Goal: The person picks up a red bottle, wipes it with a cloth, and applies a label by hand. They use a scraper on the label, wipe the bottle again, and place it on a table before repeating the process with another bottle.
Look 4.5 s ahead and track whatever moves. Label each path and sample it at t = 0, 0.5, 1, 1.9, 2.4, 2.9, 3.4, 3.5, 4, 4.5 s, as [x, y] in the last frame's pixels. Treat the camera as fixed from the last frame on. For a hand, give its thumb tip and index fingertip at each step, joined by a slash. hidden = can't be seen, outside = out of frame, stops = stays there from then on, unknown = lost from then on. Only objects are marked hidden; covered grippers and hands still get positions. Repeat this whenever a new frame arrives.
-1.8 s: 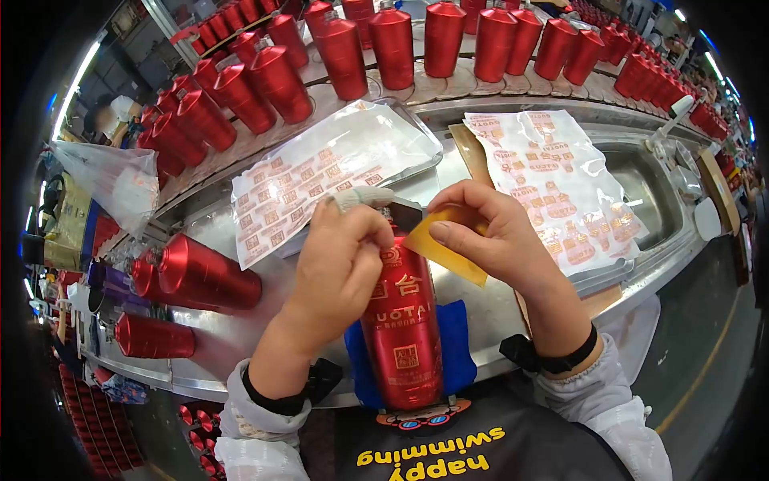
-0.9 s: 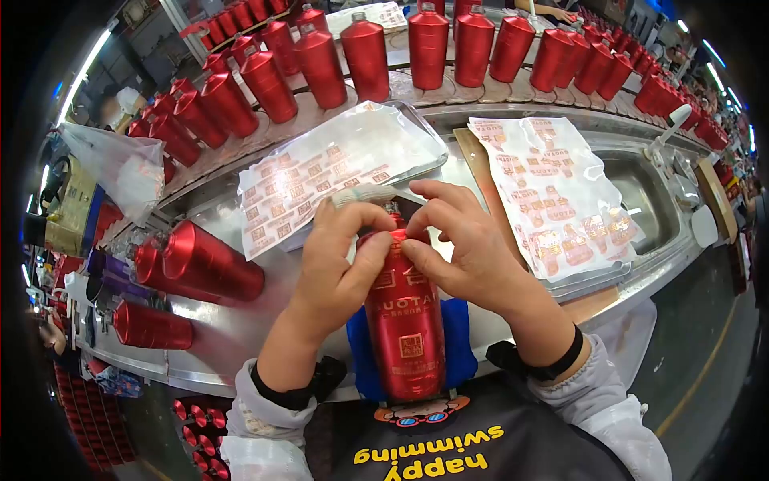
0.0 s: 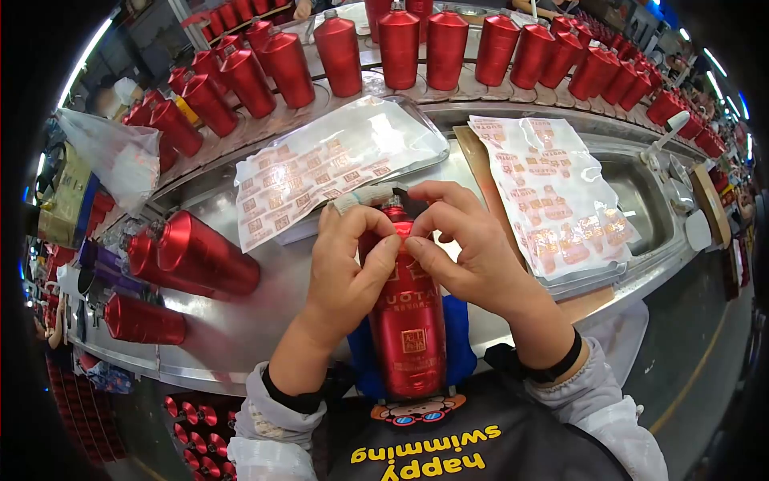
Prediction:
yellow plastic scraper: hidden hidden [454, 226] [442, 234] [446, 237] [449, 239] [452, 242] [453, 237] [449, 235] [457, 240]
left hand: [394, 243]/[386, 235] [385, 237]/[379, 232] [382, 233]/[375, 216] [378, 229]/[378, 215] [381, 232]/[376, 213] [396, 231]/[382, 209] [405, 260]/[413, 232] [411, 263]/[421, 232] [407, 318]/[420, 275] [406, 304]/[421, 263]
right hand: [412, 249]/[421, 236] [413, 237]/[423, 231] [419, 235]/[433, 223] [401, 245]/[426, 227] [421, 235]/[432, 230] [427, 240]/[432, 237] [430, 243]/[428, 234] [438, 238]/[437, 224] [443, 212]/[443, 200] [450, 222]/[450, 205]

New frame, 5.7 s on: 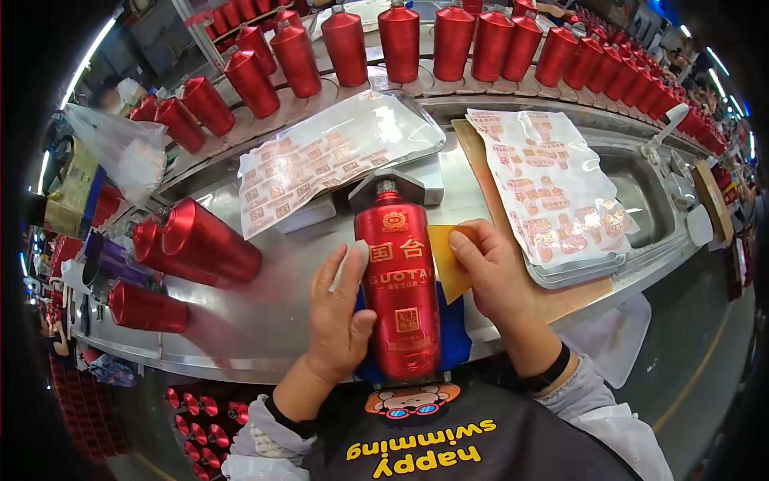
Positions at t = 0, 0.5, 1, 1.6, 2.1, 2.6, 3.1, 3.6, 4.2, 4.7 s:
red bottle: [399, 286] [394, 295] outside outside hidden hidden hidden hidden hidden hidden
red bottle: hidden hidden hidden hidden hidden [351, 40] [317, 33] [372, 294] [375, 272] [369, 269]
yellow plastic scraper: [452, 259] [414, 296] [429, 430] [283, 424] hidden hidden hidden hidden hidden hidden
left hand: [377, 313]/[357, 250] [389, 189]/[398, 208] outside outside [206, 478]/outside [155, 460]/[137, 460] [184, 273]/[161, 221] [352, 248]/[382, 235] [367, 267]/[314, 216] [389, 349]/[339, 276]
right hand: [452, 237]/[448, 237] [433, 305]/[430, 296] [429, 440]/[415, 396] [265, 415]/[254, 403] [292, 101]/[286, 99] [304, 16]/[304, 4] outside [418, 195]/[408, 192] [450, 267]/[438, 231] [454, 310]/[433, 260]

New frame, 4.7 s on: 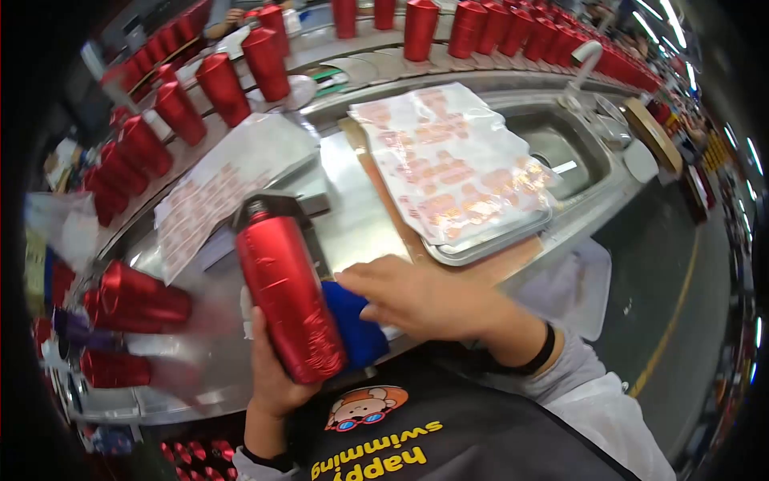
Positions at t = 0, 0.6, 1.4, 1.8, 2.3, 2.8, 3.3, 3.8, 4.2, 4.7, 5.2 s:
red bottle: [288, 295] [284, 299] [282, 304] [277, 310] [289, 294] [267, 307] [280, 316] [288, 293] [287, 290] [289, 299] [284, 299]
clear label with gold lettering: hidden hidden [540, 163] [547, 160] [426, 156] [281, 255] [288, 261] [430, 127] hidden hidden hidden
clear label with gold lettering: hidden hidden hidden hidden hidden hidden hidden hidden [438, 137] [281, 239] [272, 272]
left hand: [326, 364]/[261, 308] [329, 374]/[250, 316] [246, 319]/[274, 294] [239, 327]/[271, 304] [327, 363]/[251, 300] [288, 341]/[222, 260] [273, 270]/[271, 256] [255, 275]/[252, 238] [247, 264]/[270, 239] [234, 259]/[273, 241] [266, 288]/[240, 248]
right hand: [368, 319]/[339, 276] [493, 139]/[489, 135] [547, 161]/[549, 157] [546, 143]/[548, 142] [448, 135]/[454, 125] [298, 238]/[306, 225] [283, 255]/[288, 233] [434, 113]/[442, 113] [436, 121]/[438, 116] [294, 207]/[301, 186] [265, 239]/[276, 228]

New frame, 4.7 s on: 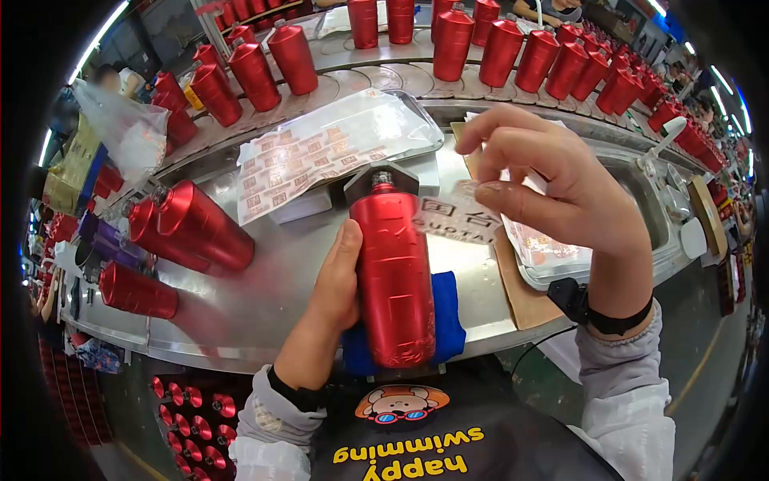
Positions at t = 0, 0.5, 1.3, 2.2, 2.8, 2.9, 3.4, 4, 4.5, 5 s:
clear label with gold lettering: [458, 218] [392, 246] stops
left hand: [352, 221]/[390, 216] [387, 259]/[350, 212] [366, 240]/[352, 207] [376, 253]/[348, 204] [381, 254]/[350, 204] [381, 255]/[350, 204] [368, 221]/[362, 197] [374, 196]/[374, 189] [379, 201]/[372, 188] [382, 201]/[372, 189]
right hand: [486, 194]/[493, 178] [398, 212]/[411, 204] [394, 205]/[407, 199] [416, 254]/[419, 207] unknown

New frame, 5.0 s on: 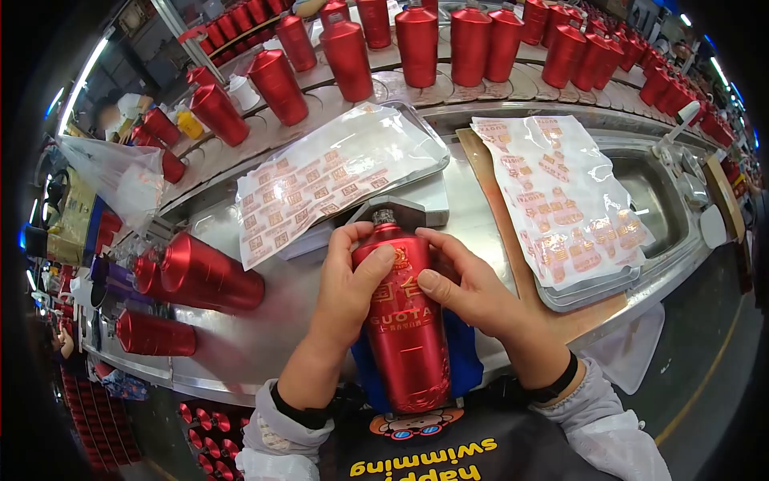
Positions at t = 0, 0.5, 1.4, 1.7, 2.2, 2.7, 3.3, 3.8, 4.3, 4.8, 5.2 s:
red bottle: [404, 317] [403, 318] [403, 318] [404, 318] [403, 318] [404, 319] [406, 318] [408, 324] [403, 324] [409, 326] [414, 330]
yellow plastic scraper: hidden [467, 256] [454, 261] [458, 265] [446, 273] hidden hidden [438, 275] [443, 267] [459, 286] [465, 286]
left hand: [385, 248]/[375, 228] [378, 247]/[376, 227] [386, 251]/[375, 228] [383, 248]/[377, 228] [383, 251]/[375, 227] [389, 253]/[376, 228] [379, 253]/[368, 224] [382, 292]/[376, 234] [379, 350]/[341, 281] [416, 355]/[425, 285] [421, 364]/[425, 297]
right hand: [419, 279]/[418, 235] [461, 236]/[452, 217] [443, 234]/[437, 220] [455, 237]/[446, 224] [436, 242]/[428, 232] [462, 250]/[434, 222] [460, 262]/[430, 236] [434, 249]/[436, 224] [438, 268]/[440, 237] [460, 270]/[462, 247] [467, 270]/[469, 249]

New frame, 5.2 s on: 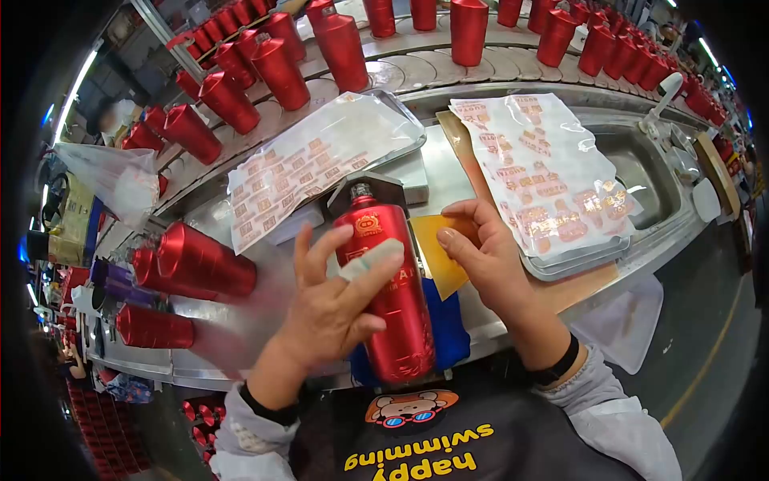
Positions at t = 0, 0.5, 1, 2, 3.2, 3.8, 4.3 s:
red bottle: [387, 289] [384, 286] [382, 282] [383, 288] [379, 291] [375, 283] [375, 276]
yellow plastic scraper: [441, 251] [440, 276] [436, 276] [429, 274] [480, 269] hidden hidden
left hand: [394, 322]/[397, 258] [420, 384]/[419, 317] [408, 368]/[354, 305] [372, 245]/[382, 190] [364, 353]/[342, 284] [361, 345]/[342, 285] [360, 332]/[342, 280]
right hand: [441, 234]/[442, 215] [437, 250]/[432, 230] [404, 375]/[400, 365] [426, 256]/[427, 252] [493, 255]/[480, 227] [351, 123]/[315, 139] [389, 107]/[387, 104]

